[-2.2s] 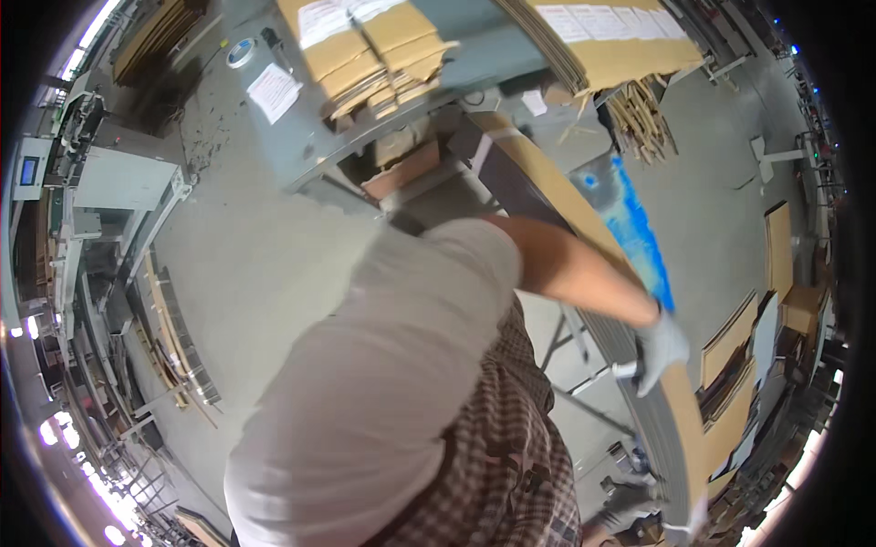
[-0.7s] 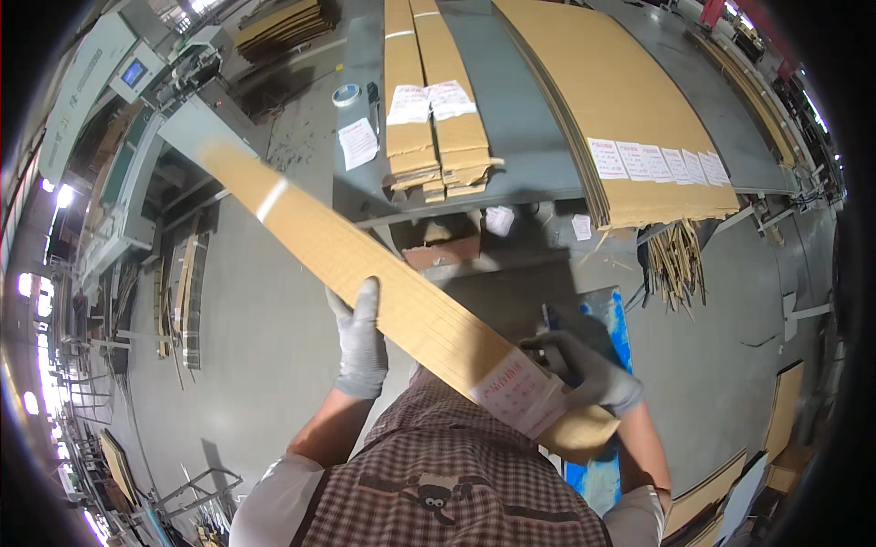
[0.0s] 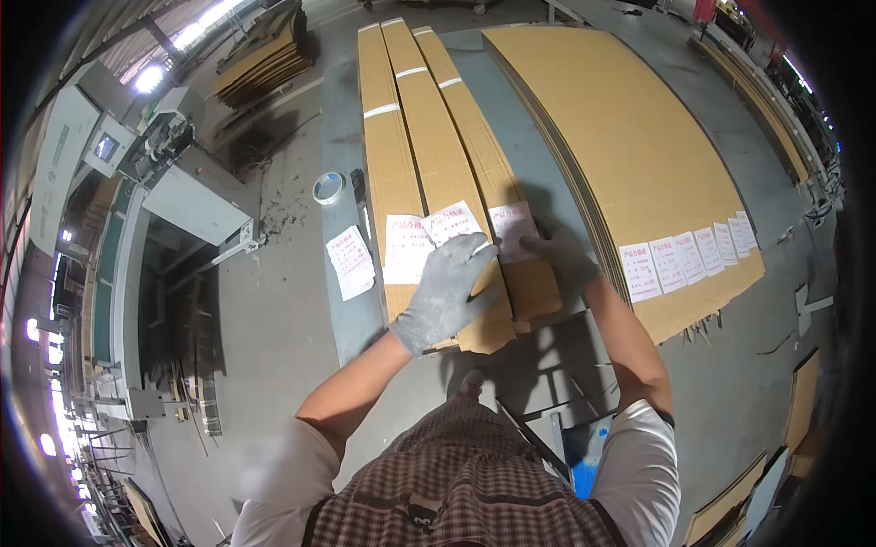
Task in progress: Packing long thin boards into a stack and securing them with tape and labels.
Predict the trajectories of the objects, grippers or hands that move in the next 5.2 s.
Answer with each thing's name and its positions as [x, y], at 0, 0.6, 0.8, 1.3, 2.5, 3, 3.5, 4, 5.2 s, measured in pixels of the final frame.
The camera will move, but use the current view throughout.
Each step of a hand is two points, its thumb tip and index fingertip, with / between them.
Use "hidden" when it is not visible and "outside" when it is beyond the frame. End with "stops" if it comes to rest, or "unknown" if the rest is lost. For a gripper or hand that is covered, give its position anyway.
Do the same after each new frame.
bundle of long brown boards: [482, 157] [502, 166] stops
bundle of long brown boards: [582, 171] [582, 171] [582, 171] [587, 187] [627, 284] [627, 284] [626, 292] [627, 298] [633, 369]
roll of white tape: hidden hidden hidden [667, 242] [665, 367] [660, 374] [653, 383] [646, 392] [672, 367]
blue-topped metal stand: [582, 458] [619, 494] [635, 480] [660, 478] stops
left hand: [488, 292]/[491, 248] [594, 329]/[576, 303] [611, 282]/[600, 276] [608, 273]/[580, 273] [602, 382]/[601, 389] [611, 388]/[605, 384] [619, 402]/[623, 386] [635, 407]/[640, 399] [620, 375]/[608, 376]
right hand: [527, 235]/[520, 219] [637, 450]/[646, 438] [645, 459]/[647, 465] [647, 251]/[646, 241] [660, 370]/[650, 362] [632, 375]/[623, 365] [633, 390]/[650, 374] [630, 396]/[648, 366] [669, 379]/[660, 380]

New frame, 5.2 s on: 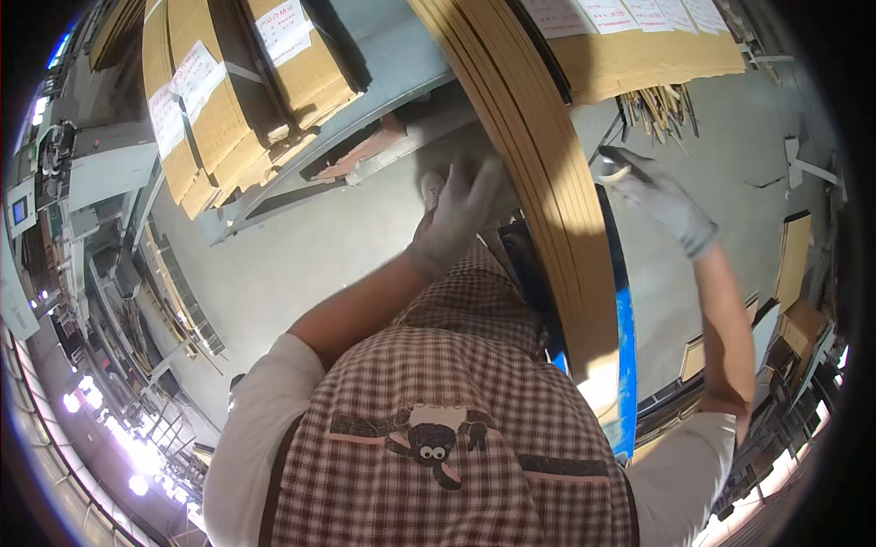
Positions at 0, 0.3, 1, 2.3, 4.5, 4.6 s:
bundle of long brown boards: [541, 164] [550, 170] [564, 174] [557, 188] [586, 331] [588, 330]
roll of white tape: [612, 167] [592, 188] [612, 170] [636, 187] [597, 180] [599, 176]
left hand: [513, 173]/[507, 175] [548, 162]/[500, 148] [511, 192]/[509, 203] [593, 207]/[595, 140] [552, 180]/[504, 166] [554, 195]/[506, 159]
right hand: [607, 184]/[597, 184] [564, 206]/[574, 181] [587, 170]/[576, 166] [625, 193]/[626, 168] [558, 208]/[556, 189] [557, 198]/[556, 184]

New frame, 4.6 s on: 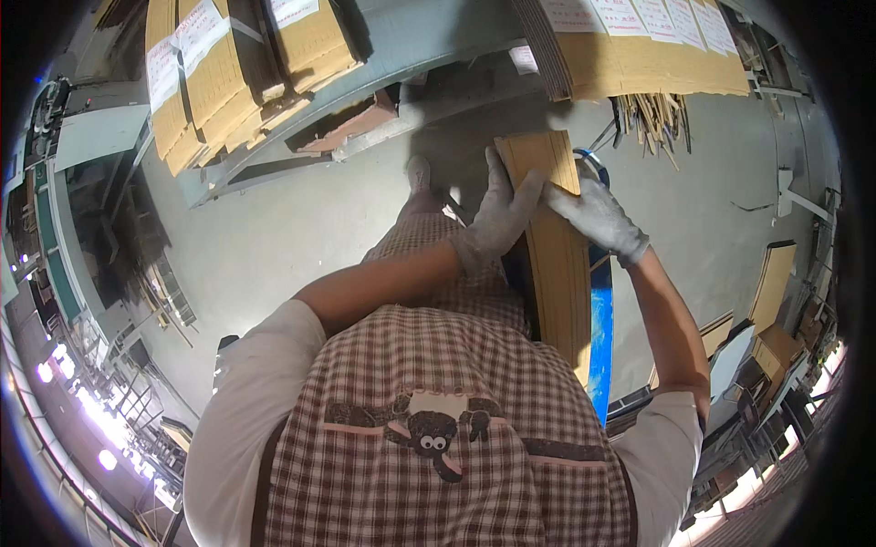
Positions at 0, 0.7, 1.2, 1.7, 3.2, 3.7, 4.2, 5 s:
bundle of long brown boards: [563, 325] [569, 334] [569, 334] [569, 334] [569, 334] [569, 334] [564, 366] [571, 346]
roll of white tape: [587, 172] [586, 206] [600, 176] [598, 144] hidden hidden hidden hidden
roll of white tape: hidden hidden hidden hidden [162, 54] [375, 384] [563, 465] [611, 330]
left hand: [540, 185]/[495, 147] [533, 220]/[524, 186] [502, 195]/[507, 196] [474, 153]/[484, 155] [161, 58]/[158, 54] [364, 381]/[383, 376] [525, 354]/[588, 362] [552, 329]/[541, 285]
right hand: [543, 189]/[543, 176] [571, 242]/[548, 186] [584, 179]/[574, 169] [598, 128]/[589, 115] [390, 300]/[397, 275] [378, 411]/[418, 363] [539, 443]/[572, 446] [593, 345]/[604, 314]

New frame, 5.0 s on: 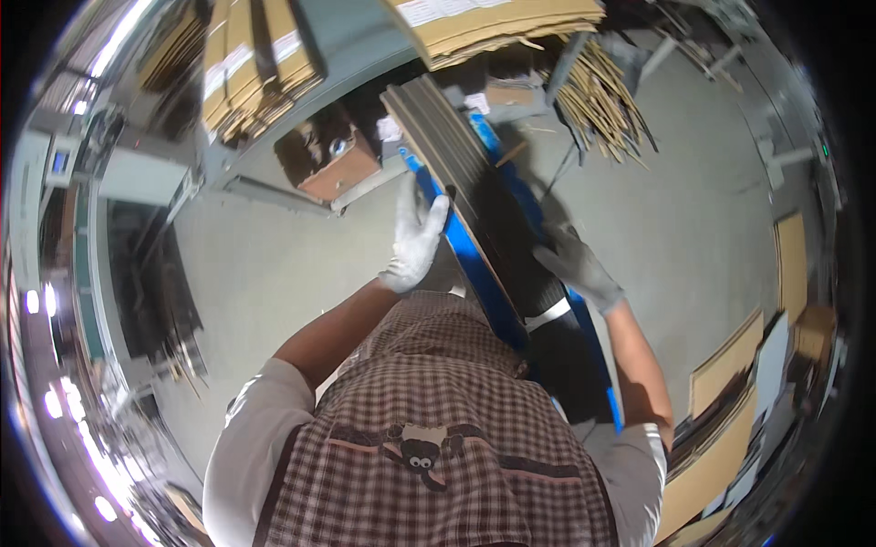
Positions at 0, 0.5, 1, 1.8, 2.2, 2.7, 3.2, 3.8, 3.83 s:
bundle of long brown boards: [534, 287] [535, 296] [536, 306] [529, 279] [523, 263] [518, 246] stops
roll of white tape: [558, 238] [532, 201] [533, 201] [489, 126] [493, 86] [432, 83] [430, 97] [502, 115] [497, 113]
left hand: [453, 196]/[430, 161] [470, 205]/[429, 178] [483, 230]/[442, 192] [439, 132]/[403, 122] [425, 133]/[403, 111] [422, 94]/[418, 78] [415, 110]/[417, 109] [429, 144]/[428, 156] [428, 143]/[430, 153]
right hand: [539, 253]/[547, 229] [493, 212]/[495, 206] [504, 226]/[496, 195] [445, 127]/[454, 120] [477, 107]/[474, 66] [443, 110]/[425, 43] [448, 113]/[421, 70] [479, 126]/[475, 132] [472, 126]/[468, 131]

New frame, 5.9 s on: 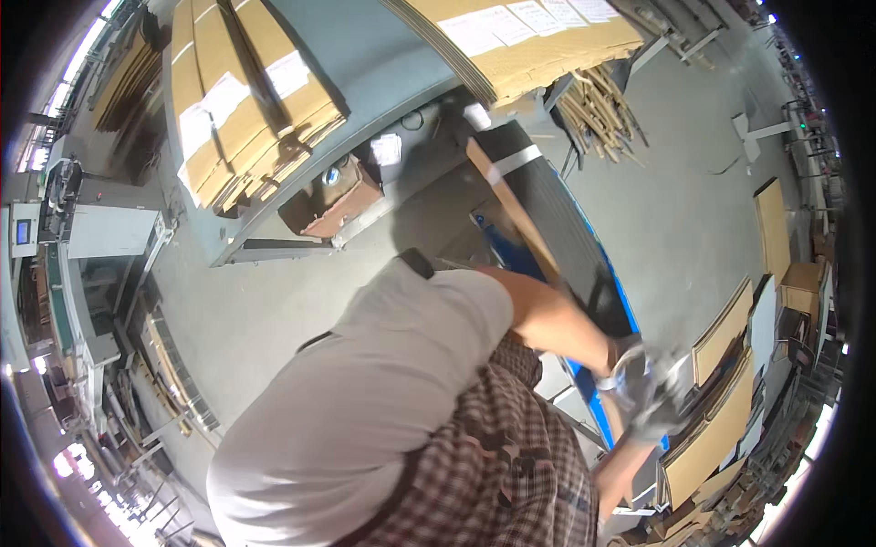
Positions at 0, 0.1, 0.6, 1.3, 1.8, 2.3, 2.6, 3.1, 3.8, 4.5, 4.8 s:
bundle of long brown boards: [602, 315] [599, 347] [520, 375] [342, 395] [301, 443] [224, 215] outside outside outside stops
bundle of long brown boards: [458, 27] [458, 27] [458, 27] [458, 27] [458, 27] [458, 27] [458, 27] [458, 27] [458, 27] outside outside
roll of white tape: [632, 372] [563, 427] hidden hidden [296, 378] hidden hidden hidden [481, 126] [601, 140] [531, 25]
left hand: [639, 389]/[646, 377] [600, 396]/[614, 380] [417, 353]/[443, 305] [355, 430]/[294, 371] [310, 388]/[336, 359] [257, 248]/[261, 216] [167, 124]/[176, 112] [222, 104]/[224, 92] [259, 85]/[297, 68] [492, 67]/[460, 82] [469, 73]/[453, 85]
right hand: [660, 387]/[679, 356] [584, 434]/[569, 416] [628, 429]/[669, 388] [362, 410]/[330, 340] [326, 443]/[287, 403] [430, 263]/[386, 219] [378, 88]/[359, 35] [322, 39]/[327, 30] [462, 138]/[476, 115] [588, 156]/[592, 146] [515, 40]/[510, 33]

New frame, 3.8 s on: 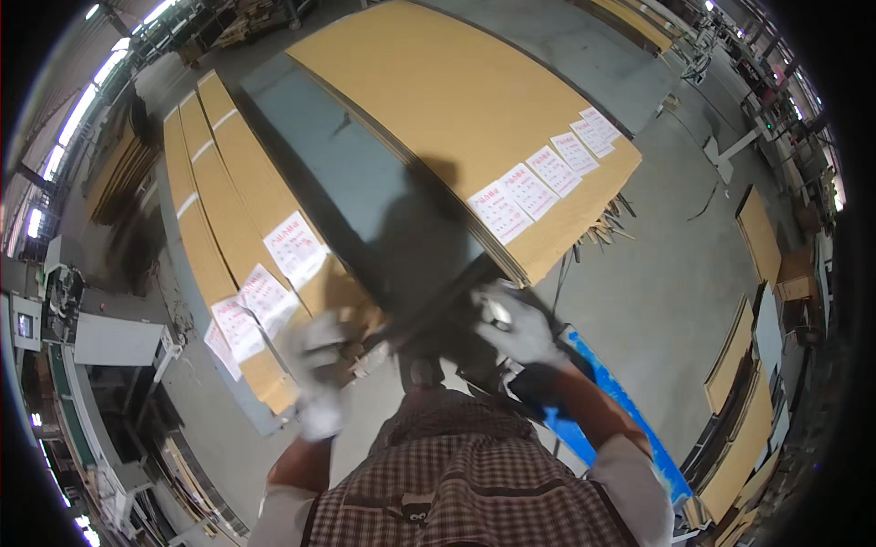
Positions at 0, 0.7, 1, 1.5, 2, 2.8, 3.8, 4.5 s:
bundle of long brown boards: [418, 144] [416, 151] [396, 156] [477, 203] [496, 226] [504, 236] [566, 289] [566, 297]
roll of white tape: [495, 309] [600, 272] [522, 171] [552, 166] [622, 253] [557, 313] [593, 270] [619, 272]
left hand: [293, 359]/[318, 316] [490, 227]/[458, 239] [469, 238]/[452, 244] [545, 315]/[517, 307] [527, 348]/[528, 357] [562, 332]/[565, 321] [536, 308]/[516, 304] [546, 360]/[546, 360]
right hand: [481, 328]/[488, 296] [590, 295]/[591, 279] [510, 196]/[504, 189] [543, 197]/[525, 175] [615, 265]/[599, 253] [564, 332]/[567, 300] [592, 281]/[589, 285] [620, 278]/[605, 276]

